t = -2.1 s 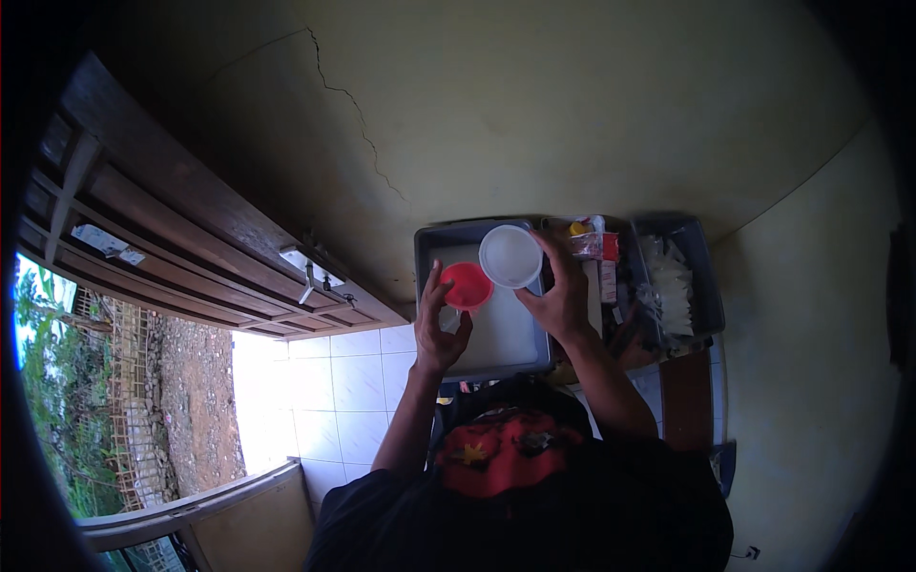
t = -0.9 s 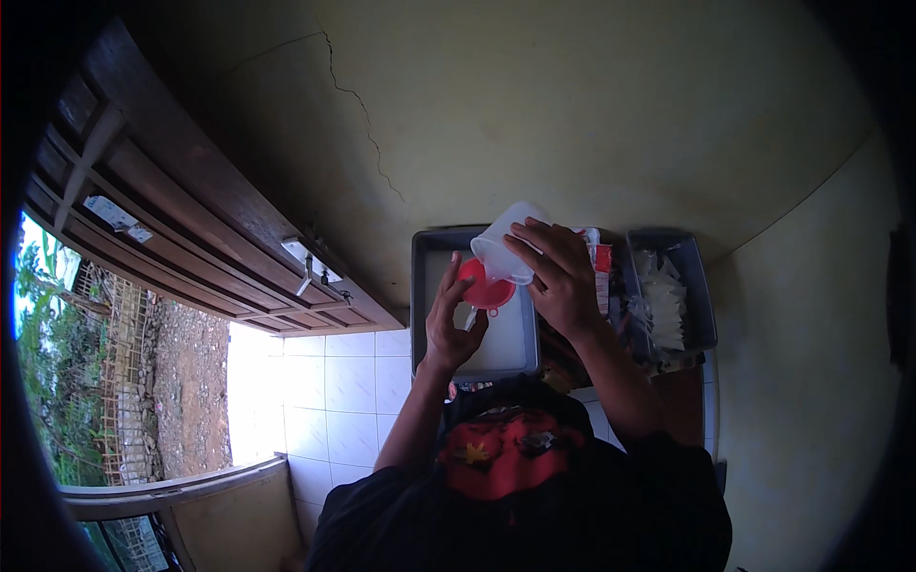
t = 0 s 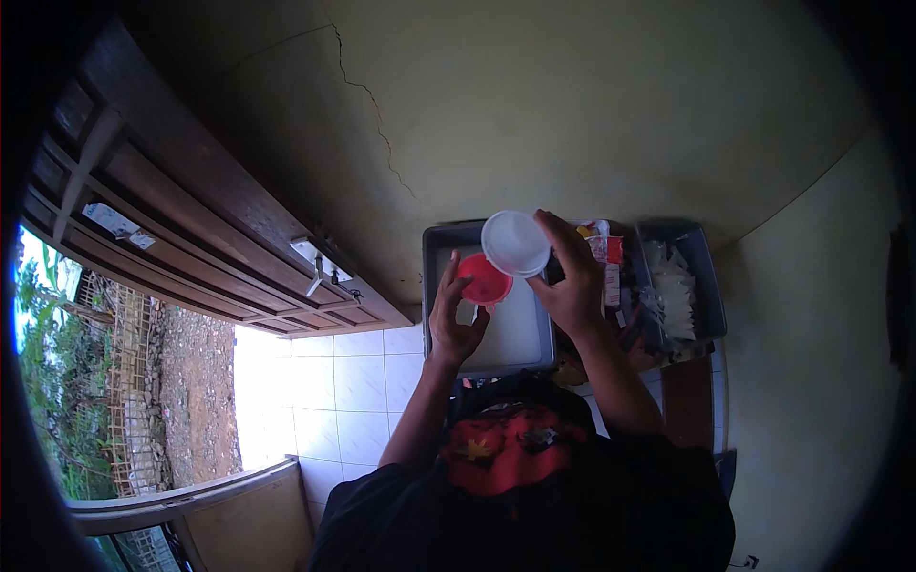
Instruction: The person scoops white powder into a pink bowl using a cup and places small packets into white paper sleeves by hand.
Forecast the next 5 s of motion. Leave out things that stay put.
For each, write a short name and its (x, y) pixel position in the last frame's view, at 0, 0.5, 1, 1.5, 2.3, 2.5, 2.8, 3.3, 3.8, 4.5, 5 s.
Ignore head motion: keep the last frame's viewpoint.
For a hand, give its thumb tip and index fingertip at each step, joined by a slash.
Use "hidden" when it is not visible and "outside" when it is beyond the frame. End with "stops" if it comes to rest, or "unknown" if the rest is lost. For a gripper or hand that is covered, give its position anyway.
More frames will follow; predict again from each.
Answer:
pink plastic funnel: (484, 280) (452, 297) (445, 304) (449, 302) (463, 279) (467, 282) (474, 283) (479, 279) (503, 262) (561, 264) (576, 279)
translucent plastic cup: (515, 243) (504, 297) (498, 313) (491, 307) (498, 253) (498, 250) (496, 244) (504, 242) (566, 250) (561, 298) (592, 293)
narrow plastic sleeve bag: (469, 313) hidden hidden hidden (452, 310) (455, 312) (458, 311) (464, 312) (485, 301) (549, 303) (569, 314)
left hand: (483, 303)/(469, 274) (458, 319)/(439, 292) (450, 326)/(432, 297) (452, 322)/(435, 296) (464, 299)/(448, 266) (465, 301)/(452, 267) (470, 300)/(459, 268) (477, 301)/(465, 262) (497, 291)/(485, 249) (554, 292)/(548, 252) (572, 300)/(563, 272)
right hand: (529, 269)/(532, 222) (506, 314)/(515, 280) (510, 316)/(499, 298) (494, 324)/(501, 289) (514, 278)/(513, 231) (515, 275)/(503, 236) (518, 271)/(497, 241) (524, 268)/(513, 228) (553, 279)/(586, 236) (558, 314)/(575, 280) (611, 292)/(613, 256)

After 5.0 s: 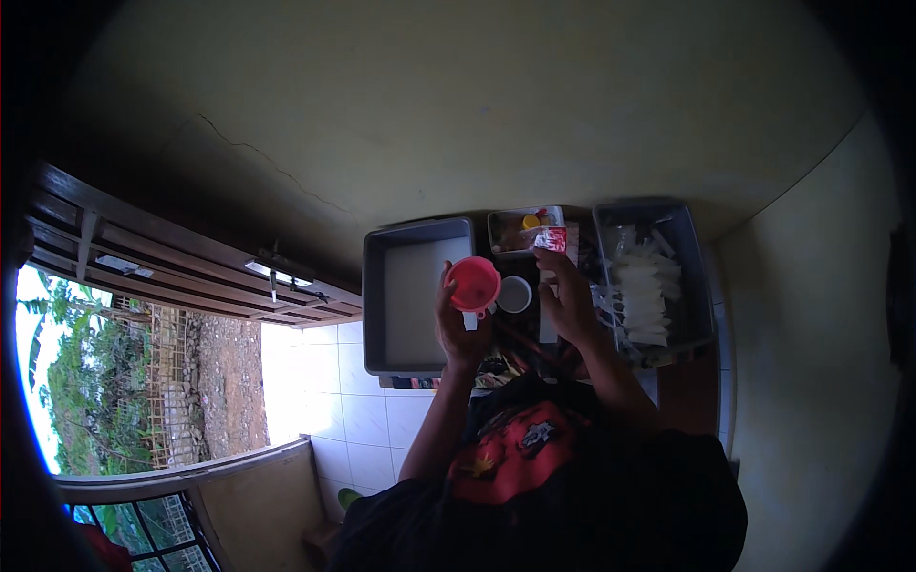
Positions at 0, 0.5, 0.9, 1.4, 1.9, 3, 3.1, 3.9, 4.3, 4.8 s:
pink plastic funnel: (474, 283) (507, 290) (512, 291) stops
narrow plastic sleeve bag: (471, 320) (477, 318) (482, 316) (488, 314) (497, 312) (521, 324) (525, 323) (577, 316) (601, 302) (610, 288)
left hand: (485, 303)/(454, 278) (525, 305)/(480, 288) (506, 312)/(462, 298) (485, 307)/(472, 301) (487, 300)/(474, 294) (521, 334)/(525, 321) (523, 335)/(527, 322) (562, 312)/(565, 305) (591, 326)/(587, 324) (585, 296)/(599, 298)
right hand: (539, 292)/(541, 251) (498, 320)/(512, 252) (509, 319)/(522, 252) (510, 307)/(519, 262) (516, 313)/(523, 269) (520, 325)/(524, 330) (522, 326)/(525, 332) (587, 320)/(584, 324) (618, 310)/(607, 304) (638, 337)/(628, 333)

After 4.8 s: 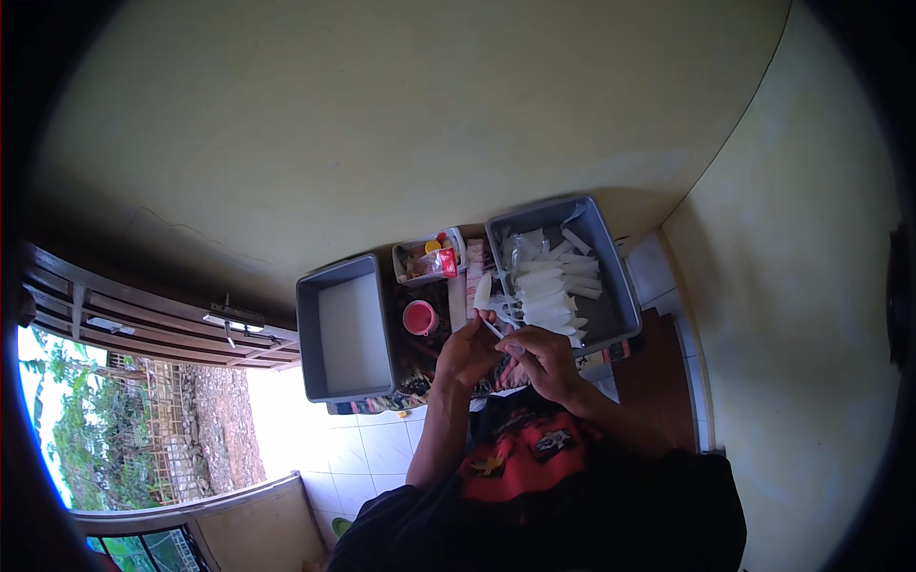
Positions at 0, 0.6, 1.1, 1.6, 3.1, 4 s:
narrow plastic sleeve bag: (484, 300) (509, 317) (544, 350) (546, 336) (538, 318) (541, 317)
left hand: (471, 312)/(483, 311) (496, 332)/(500, 344) (523, 343)/(534, 336) (535, 319)/(535, 318) (518, 304)/(520, 296) (513, 308)/(506, 298)
right hand: (509, 345)/(502, 342) (514, 327)/(507, 314) (537, 311)/(526, 312) (537, 306)/(533, 306) (536, 310)/(535, 305) (525, 312)/(524, 299)

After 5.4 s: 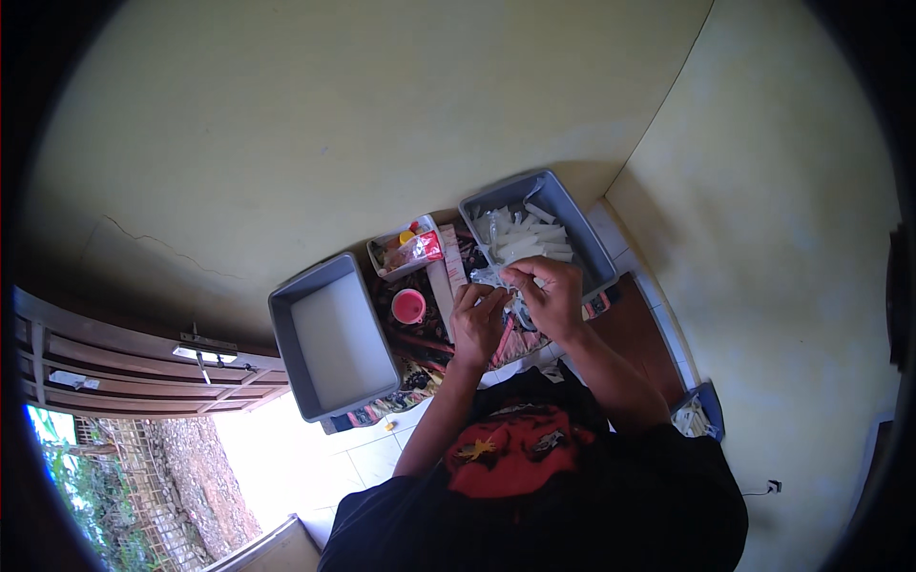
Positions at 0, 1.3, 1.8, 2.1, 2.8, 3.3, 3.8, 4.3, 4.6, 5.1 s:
narrow plastic sleeve bag: (512, 290) (502, 250) (507, 245) hidden hidden hidden hidden hidden hidden hidden
narrow plastic sleeve bag: hidden hidden hidden hidden (455, 331) (450, 325) (425, 309) (409, 321) (411, 328) (400, 337)
left hand: (504, 296)/(504, 289) (490, 255)/(482, 252) (503, 263)/(501, 247) (492, 292)/(496, 278) (444, 354)/(450, 342) (431, 331)/(431, 316) (417, 312)/(412, 309) (401, 325)/(396, 319) (404, 332)/(400, 333) (393, 337)/(389, 337)
right hand: (507, 271)/(508, 267) (516, 250)/(508, 241) (517, 245)/(508, 229) (516, 257)/(504, 244) (462, 340)/(454, 330) (450, 318)/(443, 308) (425, 314)/(418, 281) (417, 319)/(407, 290) (416, 314)/(408, 297) (424, 319)/(422, 314)

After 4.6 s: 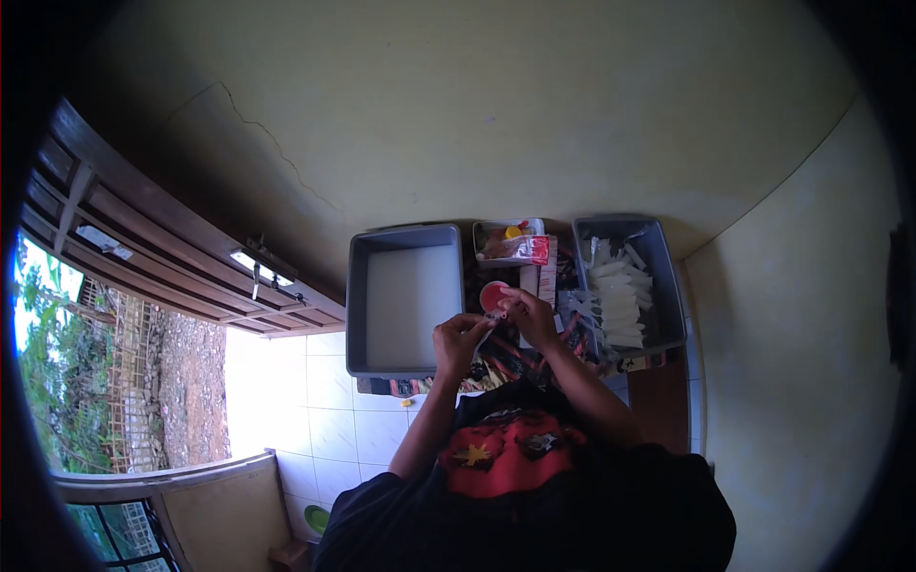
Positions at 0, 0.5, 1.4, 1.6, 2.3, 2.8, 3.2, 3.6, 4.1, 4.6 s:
pink plastic funnel: (495, 297) (498, 295) (507, 284) (497, 293) (491, 309) (468, 330) (444, 315) (378, 299) (374, 309) (372, 309)
translucent plastic cup: (495, 300) (495, 300) (495, 300) (495, 300) (495, 300) (493, 299) (488, 291) (432, 290) (428, 309) (422, 310)
narrow plastic sleeve bag: (495, 320) (482, 325) (486, 331) (484, 332) (474, 350) (467, 363) (438, 350) (393, 337) (366, 338) (363, 335)
left hand: (490, 322)/(484, 321) (476, 322)/(470, 320) (489, 316)/(481, 311) (487, 322)/(477, 314) (494, 329)/(475, 300) (477, 353)/(450, 324) (450, 336)/(422, 306) (384, 320)/(358, 291) (380, 327)/(356, 301) (377, 325)/(355, 298)
right hand: (504, 309)/(500, 290) (501, 315)/(501, 310) (530, 303)/(528, 292) (520, 312)/(517, 303) (513, 318)/(507, 303) (490, 323)/(504, 280) (483, 307)/(501, 269) (432, 308)/(447, 266) (439, 320)/(431, 292) (434, 317)/(425, 295)

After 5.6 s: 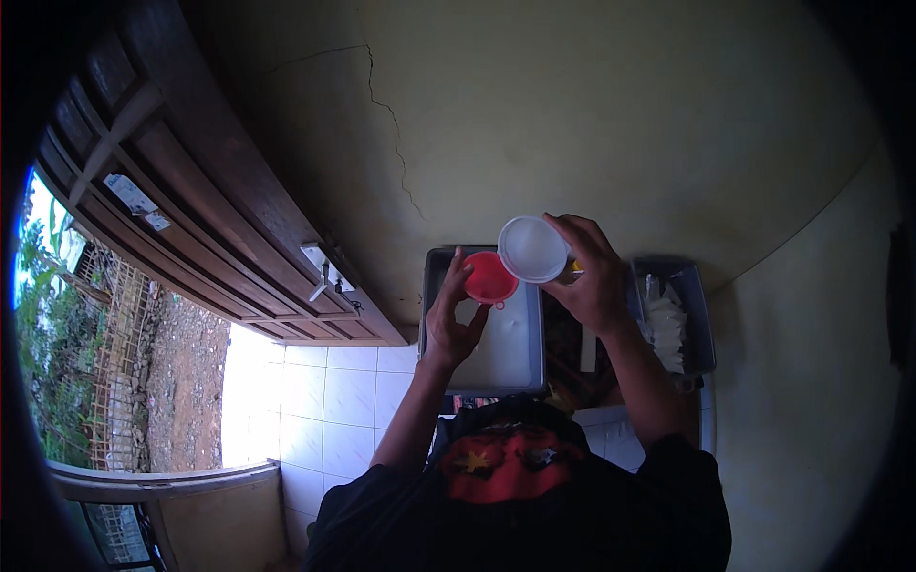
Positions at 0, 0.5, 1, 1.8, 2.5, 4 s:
pink plastic funnel: (490, 279) (516, 277) (532, 277) (544, 266) (548, 256) (601, 292)
translucent plastic cup: (532, 249) (552, 241) (564, 231) (576, 217) (601, 193) hidden
narrow plastic sleeve bag: (501, 319) (509, 328) (523, 321) (538, 316) (545, 310) (597, 338)
left hand: (485, 302)/(468, 261) (515, 303)/(499, 255) (529, 304)/(518, 251) (537, 293)/(532, 240) (541, 286)/(535, 234) (584, 313)/(579, 277)
right hand: (537, 281)/(547, 215) (562, 272)/(559, 212) (576, 259)/(570, 208) (591, 245)/(580, 202) (595, 232)/(621, 167) (595, 319)/(612, 261)

